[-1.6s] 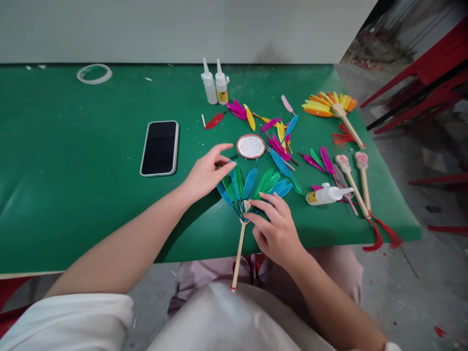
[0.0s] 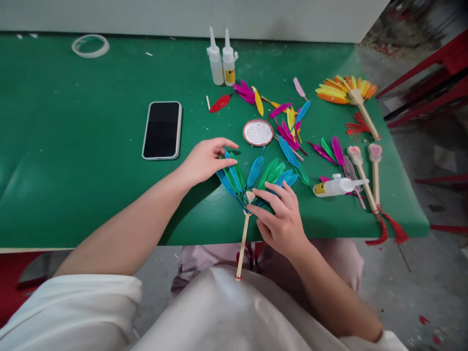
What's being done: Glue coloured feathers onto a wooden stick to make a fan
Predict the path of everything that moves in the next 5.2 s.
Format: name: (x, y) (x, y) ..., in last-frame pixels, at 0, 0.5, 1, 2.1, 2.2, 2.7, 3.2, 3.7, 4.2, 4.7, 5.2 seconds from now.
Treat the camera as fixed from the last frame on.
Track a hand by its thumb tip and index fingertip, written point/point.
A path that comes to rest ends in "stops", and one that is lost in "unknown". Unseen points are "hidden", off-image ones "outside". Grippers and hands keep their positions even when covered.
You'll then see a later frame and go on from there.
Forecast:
blue feather: (255, 172) (255, 172) (255, 172) (255, 172) (255, 172) (255, 172) (255, 171) (264, 168) (277, 159) (303, 143) (296, 157)
white glue bottle with yellow label: (335, 187) (335, 187) (335, 187) (335, 187) (335, 187) (335, 187) (335, 187) (343, 188) (361, 187) outside (424, 166)
left hand: (239, 163)/(238, 149) (238, 162)/(238, 148) (239, 162)/(238, 143) (237, 158)/(237, 142) (237, 159)/(237, 142) (237, 159)/(237, 142) (260, 168)/(251, 164) (269, 159)/(264, 160) (270, 157)/(280, 159) (263, 153)/(283, 154) (262, 141)/(287, 148)
right hand: (260, 213)/(248, 210) (260, 212)/(246, 203) (261, 211)/(246, 203) (253, 212)/(244, 202) (254, 211)/(244, 202) (252, 218)/(244, 212) (343, 213)/(373, 200) (324, 189)/(330, 185) (340, 193)/(342, 182) outside (460, 145)/(423, 152)

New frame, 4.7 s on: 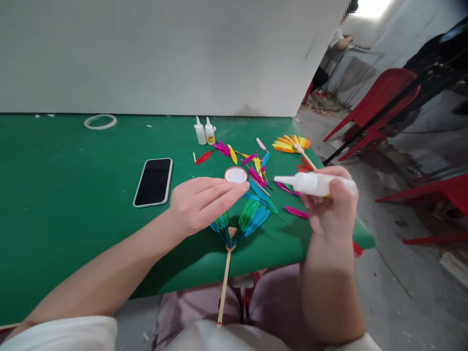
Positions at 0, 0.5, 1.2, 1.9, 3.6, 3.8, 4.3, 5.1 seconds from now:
blue feather: (254, 188) (249, 197) (253, 205) (253, 207) (251, 205) (251, 203) (244, 181) (224, 207)
white glue bottle with yellow label: (318, 184) (310, 197) (312, 210) (311, 213) (317, 219) (323, 217) (313, 207) (255, 234)
left hand: (230, 197)/(243, 196) (228, 190)/(241, 194) (235, 200)/(249, 207) (234, 201)/(245, 212) (230, 199)/(246, 202) (229, 200)/(246, 202) (228, 180)/(239, 177) (226, 197)/(232, 187)
right hand: (330, 176)/(318, 176) (317, 186)/(309, 189) (304, 202)/(307, 207) (299, 207)/(304, 213) (303, 213)/(314, 222) (311, 210)/(320, 217) (294, 204)/(309, 201) (250, 235)/(244, 233)

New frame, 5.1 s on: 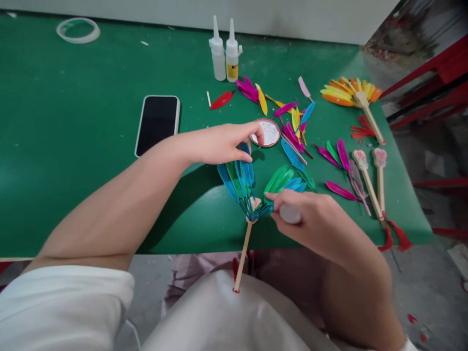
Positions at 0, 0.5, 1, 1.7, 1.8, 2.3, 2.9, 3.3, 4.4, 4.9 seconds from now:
white glue bottle with yellow label: (290, 213) (276, 231) (271, 231) (270, 234) stops
left hand: (253, 159)/(261, 146) (257, 162)/(266, 149) (257, 160)/(267, 149) (256, 163)/(268, 145) (255, 163)/(268, 146) (256, 164)/(267, 155) (256, 166)/(266, 157) (251, 153)/(259, 145) (246, 157)/(257, 150) (245, 158)/(257, 150)
right hand: (281, 213)/(274, 209) (274, 229)/(264, 225) (270, 228)/(258, 225) (272, 229)/(259, 225) (274, 229)/(263, 229) (274, 229)/(262, 227) (272, 231)/(258, 227) (270, 228)/(257, 224) stops

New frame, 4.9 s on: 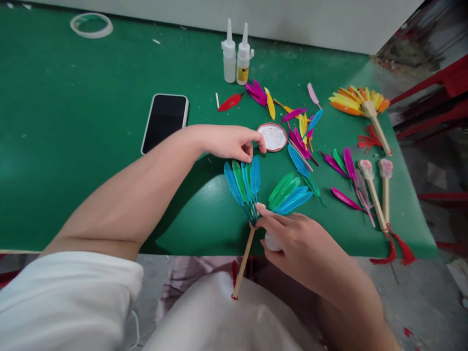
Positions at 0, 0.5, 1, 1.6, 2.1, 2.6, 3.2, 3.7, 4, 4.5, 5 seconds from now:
white glue bottle with yellow label: (273, 241) (280, 237) (277, 237) (275, 235) (273, 233) (281, 231) (280, 232) (278, 232) stops
left hand: (251, 162)/(263, 154) (251, 162)/(264, 154) (251, 161)/(264, 154) (255, 154)/(265, 148) (259, 169)/(270, 153) (264, 171)/(274, 161) (266, 172)/(271, 165) (266, 174)/(274, 166) (269, 156)/(275, 153) (262, 173)/(276, 160) (265, 176)/(279, 166)
right hand: (273, 237)/(259, 229) (276, 233)/(261, 222) (272, 233)/(256, 222) (271, 232)/(256, 220) (270, 230)/(256, 218) (277, 227)/(261, 212) (277, 228)/(261, 213) (274, 229)/(259, 211) stops

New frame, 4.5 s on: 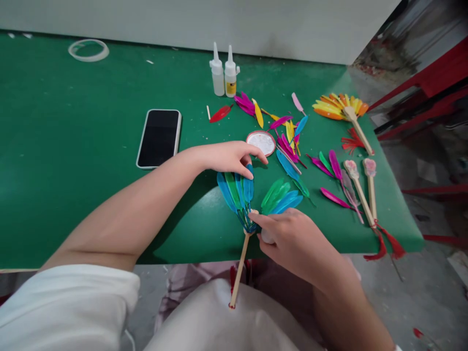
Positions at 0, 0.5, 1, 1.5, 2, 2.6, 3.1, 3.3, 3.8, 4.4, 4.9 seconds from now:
blue feather: (249, 185) (250, 186) (251, 189) (248, 192) (248, 193) (249, 193) (248, 195) (247, 196) (246, 196) (245, 196) (247, 191)
white glue bottle with yellow label: (268, 236) (268, 235) (272, 234) (274, 232) (273, 231) (274, 232) (278, 232) (277, 232) (273, 236) (270, 236) hidden
left hand: (252, 179)/(265, 165) (255, 181)/(268, 171) (254, 191)/(259, 188) (253, 195)/(251, 194) (257, 196)/(248, 194) (257, 194)/(251, 195) (253, 195)/(248, 195) (254, 196)/(248, 197) (252, 198)/(247, 197) (251, 198)/(247, 197) (252, 186)/(255, 182)
right hand: (265, 232)/(251, 215) (266, 234)/(250, 216) (268, 231)/(254, 216) (269, 228)/(256, 214) (269, 229)/(256, 215) (270, 229)/(257, 215) (272, 228)/(261, 220) (273, 229)/(261, 219) (269, 232)/(255, 220) stops

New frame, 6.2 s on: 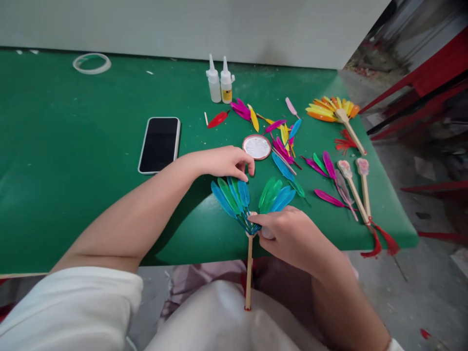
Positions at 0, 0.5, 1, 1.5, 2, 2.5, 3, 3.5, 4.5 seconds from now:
blue and green feather fan on a wooden stick: (252, 221) (252, 221) (253, 221) (255, 225) (266, 232) (352, 281) (332, 290) (354, 328) outside
blue feather: (244, 192) (243, 188) (245, 188) (251, 189) (258, 193) (370, 189) (337, 204) (394, 256) (412, 281)
white glue bottle with yellow label: (268, 232) (268, 230) (267, 227) (303, 221) (383, 297) (431, 314) outside hidden hidden
left hand: (249, 181)/(251, 177) (239, 178)/(246, 173) (245, 175)/(252, 174) (241, 163)/(238, 154) (270, 278)/(246, 224) (341, 350)/(304, 264) (368, 319)/(349, 287) (363, 328)/(338, 296) (360, 349)/(358, 321)
right hand: (267, 230)/(249, 219) (269, 228)/(249, 215) (269, 226)/(249, 214) (289, 223)/(288, 222) (355, 289)/(352, 286) (356, 337)/(339, 317) (421, 348)/(382, 301) unknown

